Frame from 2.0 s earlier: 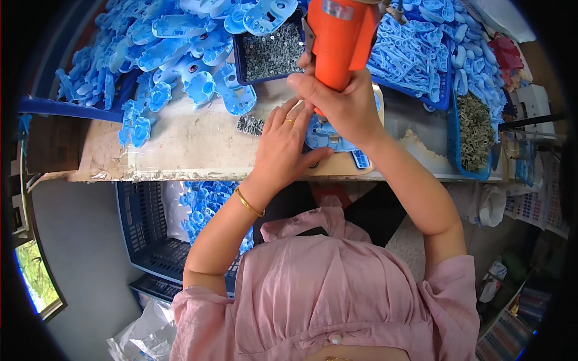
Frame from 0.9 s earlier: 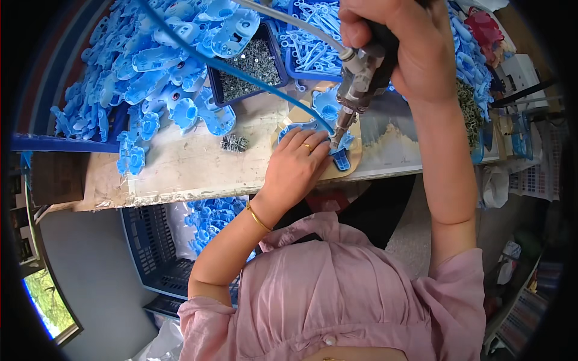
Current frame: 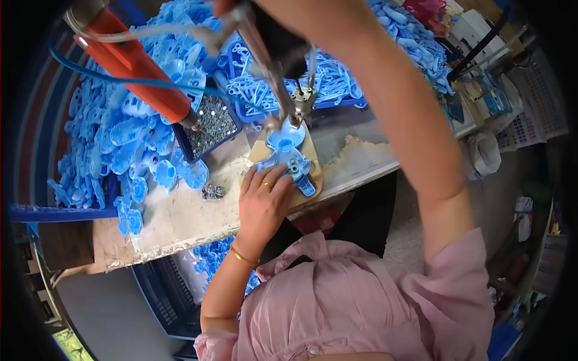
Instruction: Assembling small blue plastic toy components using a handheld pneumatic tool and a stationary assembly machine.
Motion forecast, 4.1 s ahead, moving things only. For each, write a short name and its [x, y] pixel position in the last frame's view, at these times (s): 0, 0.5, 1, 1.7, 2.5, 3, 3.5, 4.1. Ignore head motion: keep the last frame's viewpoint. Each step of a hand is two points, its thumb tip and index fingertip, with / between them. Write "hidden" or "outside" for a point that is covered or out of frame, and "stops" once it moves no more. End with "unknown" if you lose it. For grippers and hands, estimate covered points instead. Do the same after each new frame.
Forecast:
black and metal pneumatic screwdriver: [275, 54] [195, 10] stops
blue toy body shell: [285, 159] [188, 287] hidden hidden hidden hidden hidden hidden
blue toy body shell: [191, 85] [191, 85] [191, 85] [191, 85] [191, 85] [190, 140] [279, 158] [277, 159]
small blue toy leg: hidden hidden hidden [377, 43] [262, 188] [262, 196] stops
left hand: [291, 188]/[288, 179] [189, 293]/[180, 281] [310, 190]/[292, 140] [313, 196]/[301, 166] [208, 139]/[195, 120] [198, 181]/[190, 175] [273, 200]/[264, 171] [274, 200]/[249, 157]
right hand: outside [351, 80]/[363, 74] [318, 187]/[292, 173] [374, 39]/[377, 38] [270, 209]/[272, 200] [291, 192]/[290, 188] [299, 187]/[282, 179] [299, 187]/[281, 185]

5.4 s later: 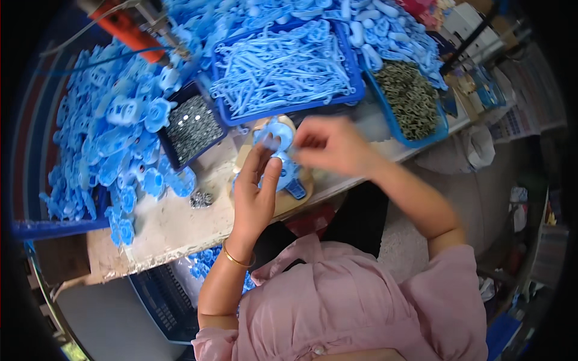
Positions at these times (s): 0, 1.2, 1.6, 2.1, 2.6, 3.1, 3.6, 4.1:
orange electric screwdriver: [128, 32] [128, 32] [128, 32] [128, 32] [128, 32] [128, 32] [128, 32] [192, 69]
blue toy body shell: [278, 158] [278, 158] [278, 158] [264, 173] [267, 171] [267, 171] [269, 170] [263, 182]
thin blue plastic link rod: [273, 144] [306, 178] [303, 187] [264, 177] [264, 177] [267, 177] [270, 177] hidden
small metal spring: hidden [307, 168] [307, 178] [283, 172] [283, 173] [286, 170] [288, 169] hidden
left hand: [276, 159]/[274, 142] [309, 177]/[301, 176] [307, 185]/[300, 182] [263, 187]/[246, 167] [259, 184]/[251, 175] [260, 183]/[253, 181] [261, 182]/[254, 180] [205, 144]/[199, 139]
right hand: [296, 157]/[300, 149] [312, 164]/[310, 162] [309, 174]/[307, 172] [286, 167]/[282, 154] [286, 166]/[283, 156] [289, 164]/[284, 158] [292, 166]/[288, 159] [147, 111]/[145, 78]

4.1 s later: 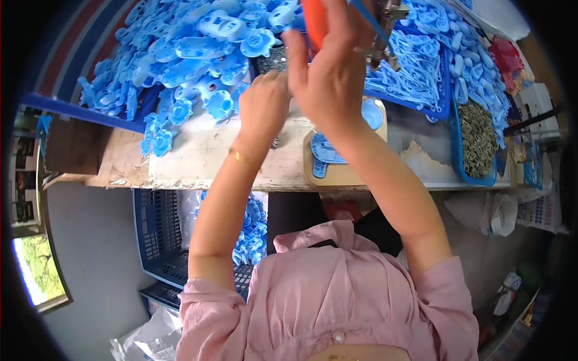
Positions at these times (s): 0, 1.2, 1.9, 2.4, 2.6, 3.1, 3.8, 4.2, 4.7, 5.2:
orange electric screwdriver: [316, 20] [367, 49] [361, 54] [368, 64] [359, 67] [338, 72] [334, 64] [253, 22] stops
black and metal pneumatic screwdriver: [385, 36] [385, 36] [385, 36] [385, 36] [385, 36] [385, 36] [385, 36] [390, 54] [393, 72] [390, 98]
blue toy body shell: [329, 147] [329, 147] [329, 147] [329, 147] [329, 149] [324, 150] [327, 151] [347, 141] [351, 137] [347, 134]
left hand: [285, 94]/[282, 88] [330, 144]/[325, 136] [328, 145]/[325, 140] [329, 159]/[331, 153] [331, 165]/[321, 130] [329, 165]/[315, 126] [330, 165]/[316, 126] [324, 159]/[322, 130] [344, 167]/[344, 150] [347, 168]/[345, 155]
right hand: [286, 26]/outside [306, 62]/[313, 42] [307, 71]/[310, 51] [311, 100]/[304, 83] [308, 100]/[304, 81] [295, 98]/[296, 83] [291, 97]/[299, 82] unknown

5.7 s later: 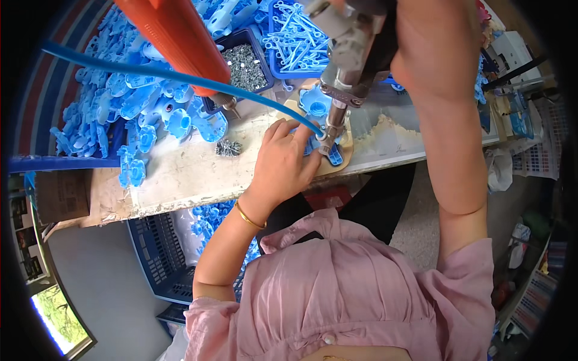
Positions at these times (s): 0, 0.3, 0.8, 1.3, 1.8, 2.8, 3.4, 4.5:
black and metal pneumatic screwdriver: [354, 54] [356, 58] [344, 65] [332, 86] [403, 38] [250, 5] stops
blue toy body shell: [315, 125] [317, 125] [314, 117] [320, 130] [309, 131] [213, 213] hidden hidden
small blue toy leg: hidden hidden hidden hidden hidden [445, 41] [378, 117] [331, 151]
left hand: [320, 154]/[314, 129] [335, 152]/[323, 125] [329, 148]/[321, 134] [309, 146]/[299, 143] [233, 139]/[230, 138] [206, 245]/[200, 233] [338, 181]/[331, 126] [326, 182]/[327, 158]
right hand: outside outside outside [294, 24]/outside unknown

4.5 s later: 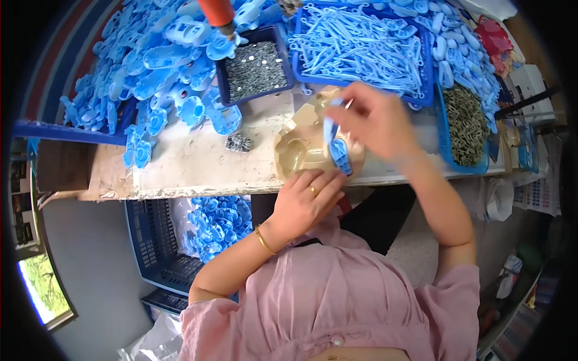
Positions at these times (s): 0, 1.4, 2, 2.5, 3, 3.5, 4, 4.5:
blue toy body shell: [166, 56] [262, 103] [323, 134] [328, 129] [331, 139] [330, 129] stops
small blue toy leg: [331, 122] [295, 168] stops
thin blue plastic link rod: hidden hidden hidden hidden [390, 52] [348, 127] [364, 143] [360, 145]
small metal spring: hidden hidden hidden hidden hidden hidden [449, 121] [400, 138]
left hand: [335, 191]/[340, 168] [234, 133]/[237, 115] [300, 173]/[289, 127] [312, 165]/[314, 125] [314, 164]/[315, 133] [341, 142]/[340, 125] [347, 145]/[353, 151] [351, 152]/[346, 152]
right hand: [328, 111]/[337, 110] [362, 111]/[362, 114] [331, 168]/[311, 155] [325, 166]/[315, 159] [385, 55]/[385, 49] [353, 151]/[350, 147] [453, 126]/[453, 121] [415, 139]/[409, 129]

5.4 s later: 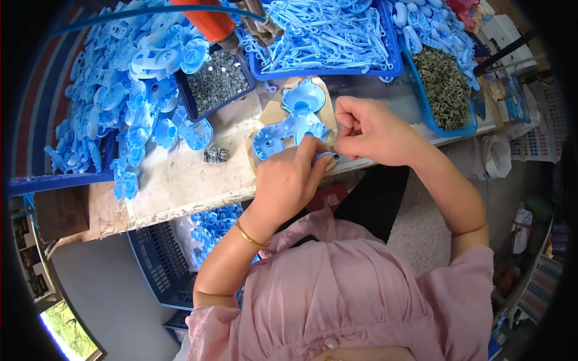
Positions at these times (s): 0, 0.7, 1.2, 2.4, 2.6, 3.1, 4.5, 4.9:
orange electric screwdriver: [208, 20] hidden hidden [197, 16] [210, 13] [236, 24] [260, 64] [264, 67]
blue toy body shell: [291, 129] [292, 133] [292, 134] [271, 138] [271, 138] [271, 138] [273, 147] [271, 148]
thin blue plastic link rod: [325, 154] [289, 136] [290, 141] [270, 143] [270, 143] [270, 143] hidden hidden
small metal spring: [333, 149] [312, 130] [310, 137] [286, 133] [286, 133] [286, 133] hidden hidden
left hand: [329, 161]/[319, 151] [281, 150]/[269, 126] [280, 148]/[272, 140] [222, 92]/[215, 92] [218, 87]/[212, 89] [274, 120]/[268, 112] [287, 158]/[260, 119] [287, 159]/[261, 123]
right hand: [338, 149]/[352, 129] [310, 128]/[314, 115] [311, 137]/[309, 126] [176, 25]/outside [191, 27]/outside [203, 73]/[191, 39] [216, 110]/[217, 92] [228, 115]/[225, 99]

